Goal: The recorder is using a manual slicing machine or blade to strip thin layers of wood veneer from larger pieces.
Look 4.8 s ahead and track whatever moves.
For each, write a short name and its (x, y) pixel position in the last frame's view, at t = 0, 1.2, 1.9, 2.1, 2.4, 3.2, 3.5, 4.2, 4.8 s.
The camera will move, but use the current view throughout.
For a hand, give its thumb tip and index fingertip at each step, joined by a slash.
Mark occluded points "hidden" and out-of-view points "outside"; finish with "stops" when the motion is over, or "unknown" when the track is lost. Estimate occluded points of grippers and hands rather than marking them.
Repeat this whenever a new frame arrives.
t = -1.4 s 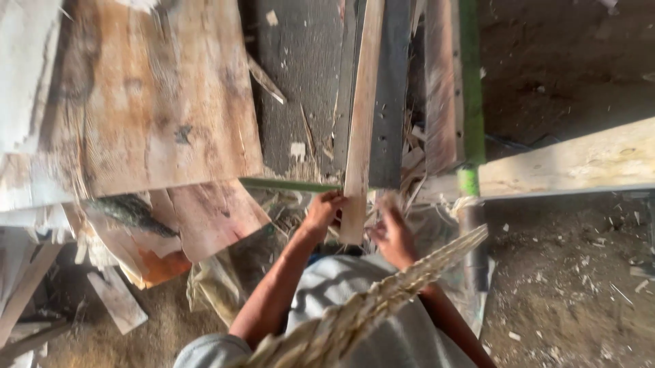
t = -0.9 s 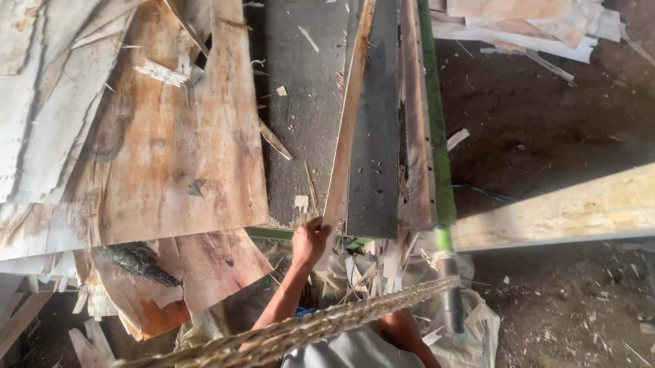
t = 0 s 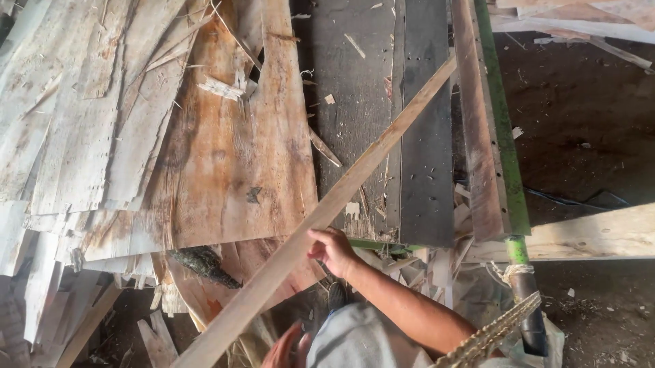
long narrow veneer strip: (327, 210) (258, 145) (219, 162) (239, 183) (275, 215) (264, 198) (61, 234) hidden hidden
green cutter blade lever with handle: (484, 112) (472, 101) (466, 110) (476, 101) (488, 112) hidden hidden (422, 51) (422, 51)
left hand: (299, 334)/(291, 321) (137, 145)/(134, 143) (153, 206)/(152, 213) (212, 229)/(219, 228) (249, 265)/(230, 260) (266, 314)/(262, 307) (146, 348)/(146, 338) (105, 263)/(91, 247) (140, 250)/(105, 249)
right hand: (313, 232)/(311, 236) (494, 287)/(507, 279) (478, 300)/(488, 287) (495, 300)/(496, 289) (516, 288)/(518, 287) (375, 293)/(367, 289) (347, 270)/(343, 267) (319, 231)/(338, 215) (329, 222)/(353, 210)

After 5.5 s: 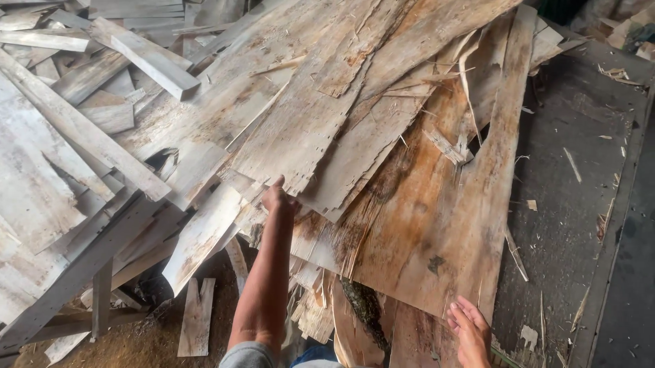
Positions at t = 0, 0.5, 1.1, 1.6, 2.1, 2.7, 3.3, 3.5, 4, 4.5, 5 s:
medium veneer plank with one ragged edge: (430, 46) (430, 46) (440, 40) (435, 20) (419, 48) (374, 97) (401, 102) (411, 122) (490, 153) (611, 296) (618, 319)
wide tapered veneer sheet with perforated edge: (309, 107) (303, 102) (315, 99) (342, 84) (331, 132) (286, 117) (294, 141) (285, 151) (304, 120) stops
layered bunch of ragged pale veneer sheets: (370, 138) (370, 138) (385, 130) (402, 113) (399, 160) (375, 175) stops
left hand: (282, 177)/(280, 184) (279, 173)/(267, 177) (282, 175)/(287, 179) (330, 167)/(330, 168) (313, 238)/(315, 240) (216, 212)/(213, 217) (234, 254)/(236, 258) (238, 272)/(241, 270) (299, 292)/(285, 273) outside outside
right hand: (454, 306)/(458, 298) (389, 254)/(390, 243) (340, 182)/(337, 184) (386, 162)/(384, 161) (371, 235)/(382, 240) (335, 180)/(337, 164) (316, 210)/(326, 203) (360, 233)/(363, 208) (513, 277)/(521, 258) outside outside

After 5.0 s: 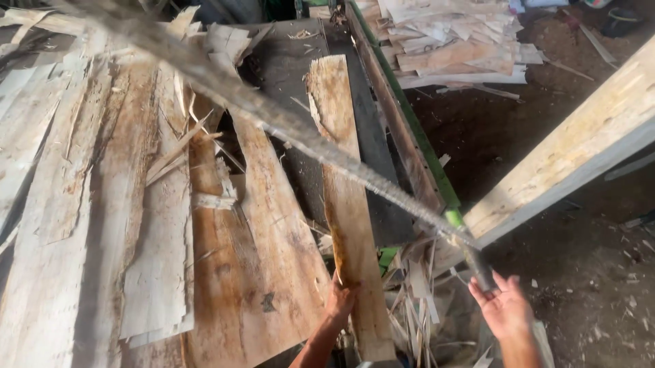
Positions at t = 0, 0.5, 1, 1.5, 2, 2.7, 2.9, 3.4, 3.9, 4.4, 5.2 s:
green cutter blade lever with handle: (399, 118) (404, 105) (409, 113) (409, 111) (404, 112) (409, 117) (409, 118) (406, 116) (412, 121) (416, 136) (413, 142)
medium veneer plank with one ragged edge: (345, 189) (349, 144) (372, 160) (356, 161) (351, 147) (365, 156) (368, 161) (371, 149) (382, 153) (384, 159) (383, 154)
left hand: (358, 282)/(348, 263) (356, 223)/(354, 206) (379, 241)/(378, 241) (368, 257)/(361, 245) (372, 252)/(362, 241) (363, 256)/(358, 247) (370, 273)/(361, 251) (383, 262)/(376, 242) (388, 248)/(375, 226) (392, 246)/(379, 223) (384, 215)/(369, 196)
right hand: (497, 271)/(475, 267) (480, 241)/(475, 238) (475, 242)/(467, 237) (468, 245)/(461, 236) (456, 244)/(448, 228) (460, 242)/(453, 232) (462, 241)/(456, 232) (461, 241)/(456, 230) (464, 249)/(460, 231) (453, 260)/(454, 245) (444, 247)/(451, 237)

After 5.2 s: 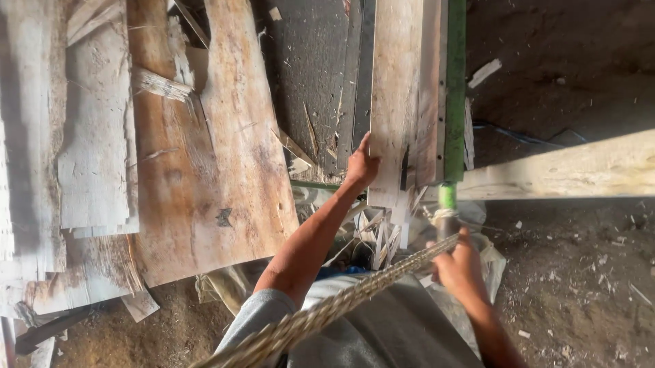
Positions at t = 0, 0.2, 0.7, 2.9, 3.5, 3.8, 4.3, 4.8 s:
green cutter blade lever with handle: (447, 66) (454, 63) (433, 82) hidden hidden hidden hidden hidden
medium veneer plank with one ragged edge: (399, 77) (395, 76) (383, 83) outside hidden hidden hidden hidden
wide tapered veneer sheet with perforated edge: outside outside outside outside outside outside outside (73, 133)
left hand: (378, 162)/(366, 133) (380, 161)/(365, 134) (365, 171)/(359, 147) outside (51, 335)/(57, 321) outside/(20, 269) outside (84, 283)/(118, 275)
right hand: (433, 244)/(446, 229) (443, 246)/(457, 232) (421, 250)/(428, 237) (210, 242)/(206, 226) (141, 316)/(135, 303) (166, 319)/(161, 304) (170, 301)/(169, 284) (76, 243)/(87, 233)

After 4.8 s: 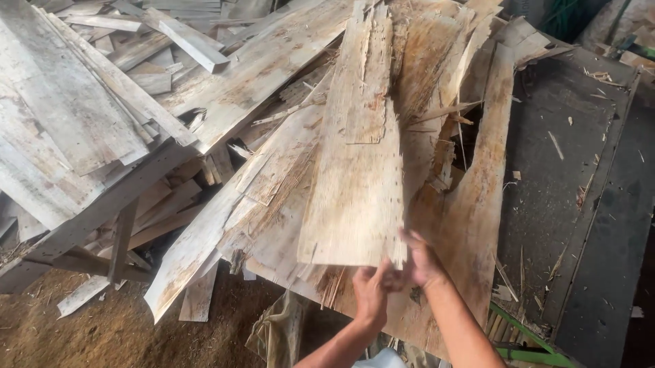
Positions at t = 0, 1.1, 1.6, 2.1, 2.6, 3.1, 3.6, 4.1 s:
wide tapered veneer sheet with perforated edge: (358, 164) (386, 192) (381, 178) (483, 145) (555, 236) (599, 264) (498, 258) (578, 263)
rough brown perforated veneer scrap: (365, 97) (389, 111) (396, 107) (399, 65) (485, 115) (608, 140) (547, 140) (601, 183)
pale jagged veneer scrap: hidden hidden hidden hidden (552, 194) outside (566, 166) hidden
left hand: (385, 258)/(390, 270) (361, 227)/(360, 215) (354, 229)/(344, 206) (361, 235)/(344, 211) (362, 234)/(346, 209) (477, 233)/(484, 229) (404, 280)/(403, 270) (501, 336)/(512, 319)
right hand: (399, 230)/(385, 227) (377, 289)/(400, 249) (392, 268)/(392, 250) (515, 222)/(532, 219) (553, 338)/(560, 338) (522, 352)/(518, 357) outside/(416, 336) outside/(468, 363)

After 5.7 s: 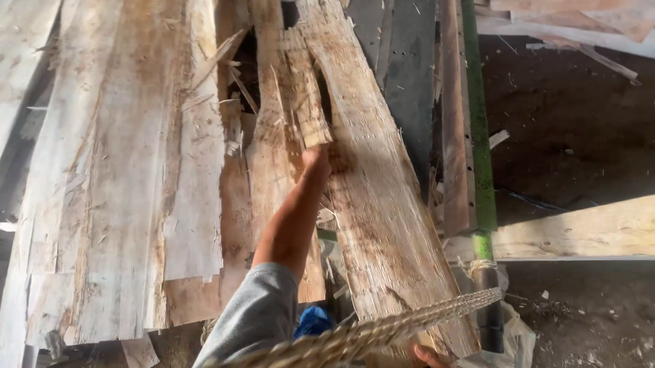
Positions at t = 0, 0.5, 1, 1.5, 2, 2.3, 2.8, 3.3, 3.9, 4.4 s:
wide tapered veneer sheet with perforated edge: hidden (383, 177) (398, 151) (355, 164) (360, 175) (387, 190) (335, 176) (305, 173) (279, 178) (320, 180)
rough brown perforated veneer scrap: (305, 90) (309, 76) (309, 76) (309, 76) (309, 76) (309, 76) (309, 76) (309, 76) (309, 76) hidden
pale jagged veneer scrap: hidden hidden (339, 55) (415, 112) (410, 104) (391, 85) (404, 105) (380, 155) (385, 227) (426, 320)
left hand: (327, 145)/(335, 145) (360, 188)/(340, 177) (366, 138)/(395, 148) (328, 209)/(317, 201) (340, 244)/(339, 221) (374, 247)/(375, 221) (301, 256)/(301, 243) (264, 276)/(269, 259) (258, 258)/(260, 244) (286, 275)/(287, 254)

